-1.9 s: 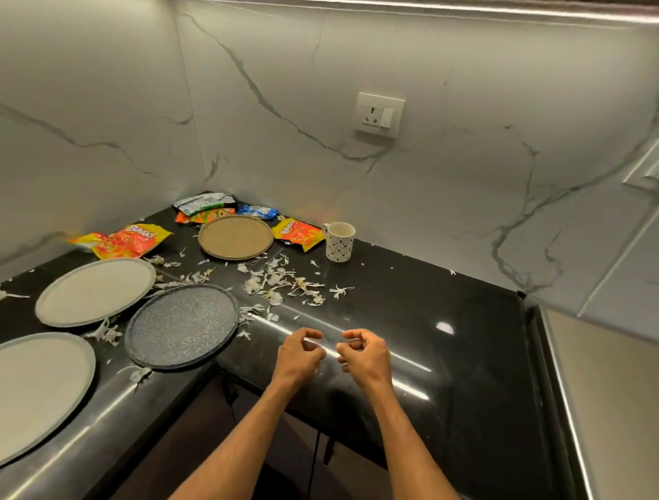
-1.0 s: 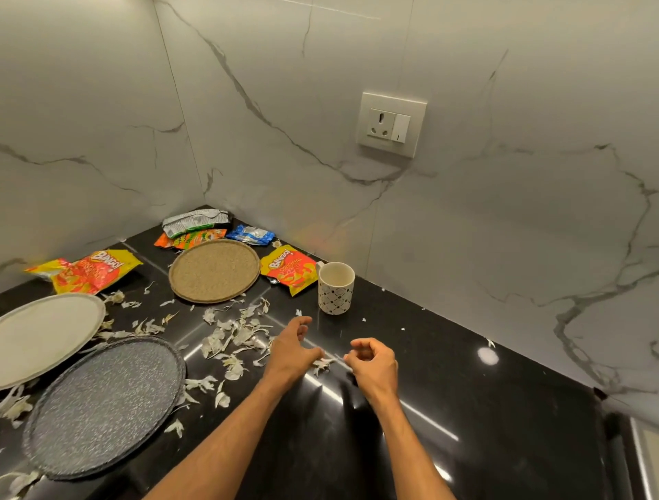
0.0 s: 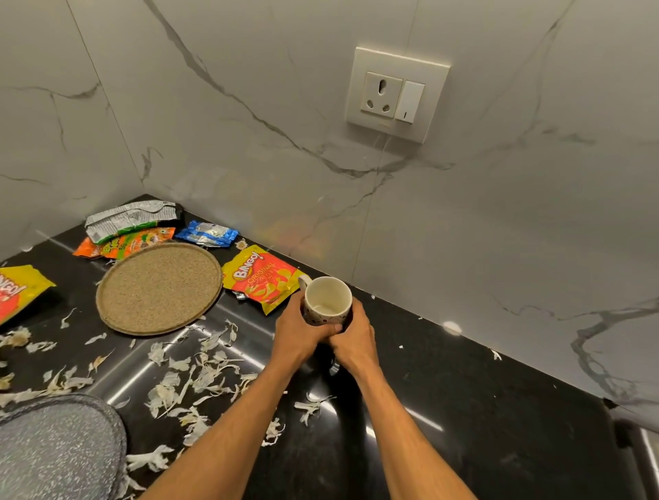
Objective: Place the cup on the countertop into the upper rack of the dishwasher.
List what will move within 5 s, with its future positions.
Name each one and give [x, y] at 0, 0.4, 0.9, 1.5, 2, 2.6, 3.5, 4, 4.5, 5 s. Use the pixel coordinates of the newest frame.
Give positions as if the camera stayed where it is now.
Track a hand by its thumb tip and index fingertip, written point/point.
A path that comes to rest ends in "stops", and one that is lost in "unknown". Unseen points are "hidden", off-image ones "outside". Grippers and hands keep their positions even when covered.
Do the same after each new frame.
white mug with black lattice pattern: [327, 303] [338, 317] [346, 352] outside outside hidden hidden outside outside outside
left hand: [341, 327]/[316, 291] [353, 348]/[322, 308] [367, 406]/[325, 340] outside unknown
right hand: [324, 335]/[342, 295] [335, 357]/[351, 312] [346, 415]/[363, 356] outside outside unknown

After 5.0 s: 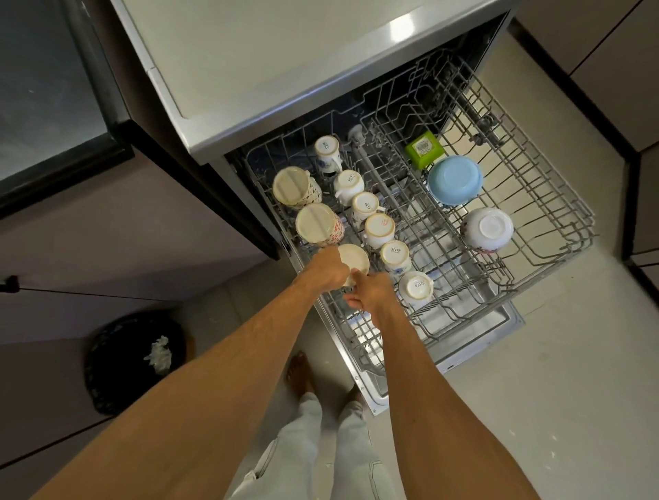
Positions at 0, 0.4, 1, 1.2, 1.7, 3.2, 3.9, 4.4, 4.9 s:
wire dishwasher cup rack: [414, 209] [414, 209] [414, 209] [414, 209] [423, 222] [361, 137] [341, 121] [336, 118] [334, 115]
left hand: [338, 268]/[334, 250] [344, 287]/[339, 261] [423, 369]/[413, 348] [426, 370]/[422, 352] [421, 355]/[431, 344] [332, 252]/[343, 235] [311, 183]/[318, 178] [303, 156]/[307, 155] [308, 167]/[306, 154]
right hand: [353, 271]/[353, 281] [366, 294]/[361, 306] [472, 349]/[453, 314] [490, 353]/[471, 321] [502, 323]/[481, 316] [408, 198]/[392, 190] [377, 150]/[366, 145] [363, 133]/[355, 126] [356, 136]/[356, 134]

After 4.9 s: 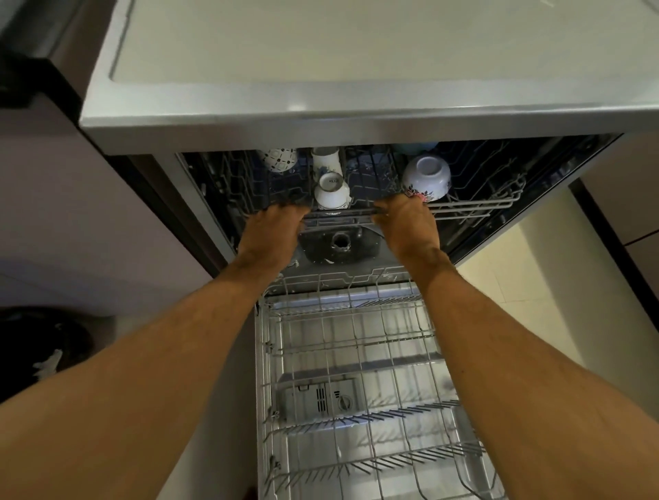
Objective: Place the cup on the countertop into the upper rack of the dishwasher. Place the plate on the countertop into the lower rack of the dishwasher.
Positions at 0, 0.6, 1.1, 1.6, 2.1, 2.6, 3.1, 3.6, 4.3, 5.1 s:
wire dishwasher cup rack: [366, 186] [334, 176] stops
left hand: [302, 225]/[308, 208] [216, 282]/[211, 225] unknown
right hand: [375, 213]/[377, 210] [297, 264]/[305, 231] unknown

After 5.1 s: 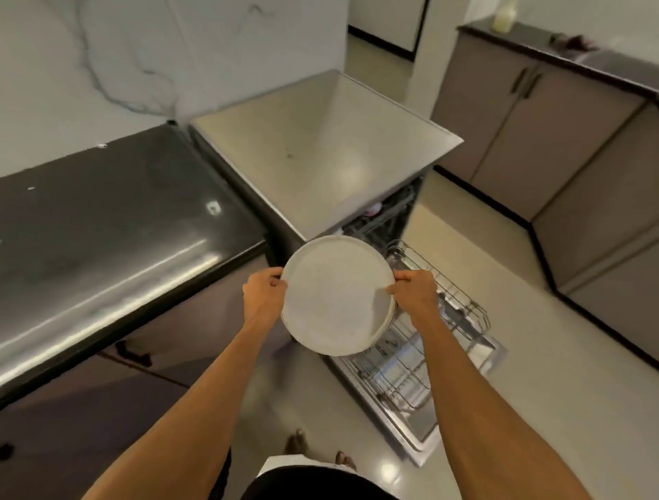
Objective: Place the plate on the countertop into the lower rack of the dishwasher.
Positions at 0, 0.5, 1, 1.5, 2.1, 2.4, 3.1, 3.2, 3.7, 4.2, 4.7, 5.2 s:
large off-white plate: [338, 295] [403, 362] [406, 392] [397, 378] [391, 371] stops
left hand: [281, 284]/[291, 273] [368, 320]/[372, 315] [374, 353]/[378, 354] [374, 348]/[375, 352] [370, 343]/[371, 346] [367, 346]/[369, 349] [362, 339]/[364, 341] [362, 334]/[362, 337] [266, 319]/[272, 317] outside/[0, 430] outside outside
right hand: [390, 291]/[388, 279] [457, 386]/[450, 373] [442, 415]/[441, 407] [426, 406]/[422, 405] [417, 395]/[414, 394] [411, 396]/[413, 395] [412, 383]/[414, 381] [405, 363]/[407, 363] [311, 311]/[304, 310] [108, 356]/[103, 354] outside outside

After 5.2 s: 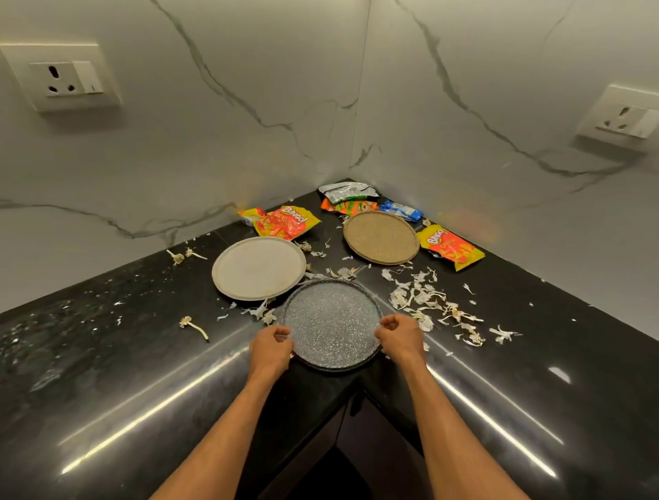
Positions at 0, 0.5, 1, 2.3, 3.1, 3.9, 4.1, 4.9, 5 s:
grey speckled plate: [333, 324] [330, 328] [346, 323] hidden outside outside outside outside outside
left hand: [288, 343]/[289, 335] [278, 331]/[283, 323] [287, 326]/[286, 325] outside outside outside outside outside outside
right hand: [379, 334]/[379, 324] [382, 326]/[382, 324] [400, 333]/[400, 331] unknown

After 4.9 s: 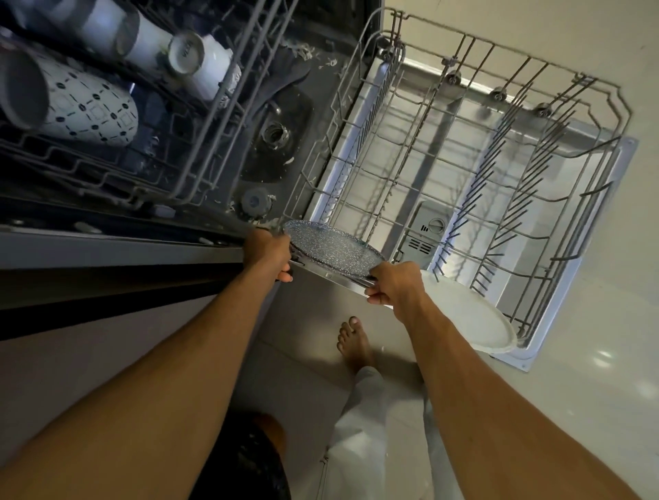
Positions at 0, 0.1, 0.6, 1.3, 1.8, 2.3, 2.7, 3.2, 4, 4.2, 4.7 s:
left hand: [284, 236]/[284, 245] [283, 241]/[286, 250] [141, 390]/[159, 378] unknown
right hand: [377, 273]/[372, 280] [378, 275]/[374, 281] [289, 386]/[279, 405] unknown

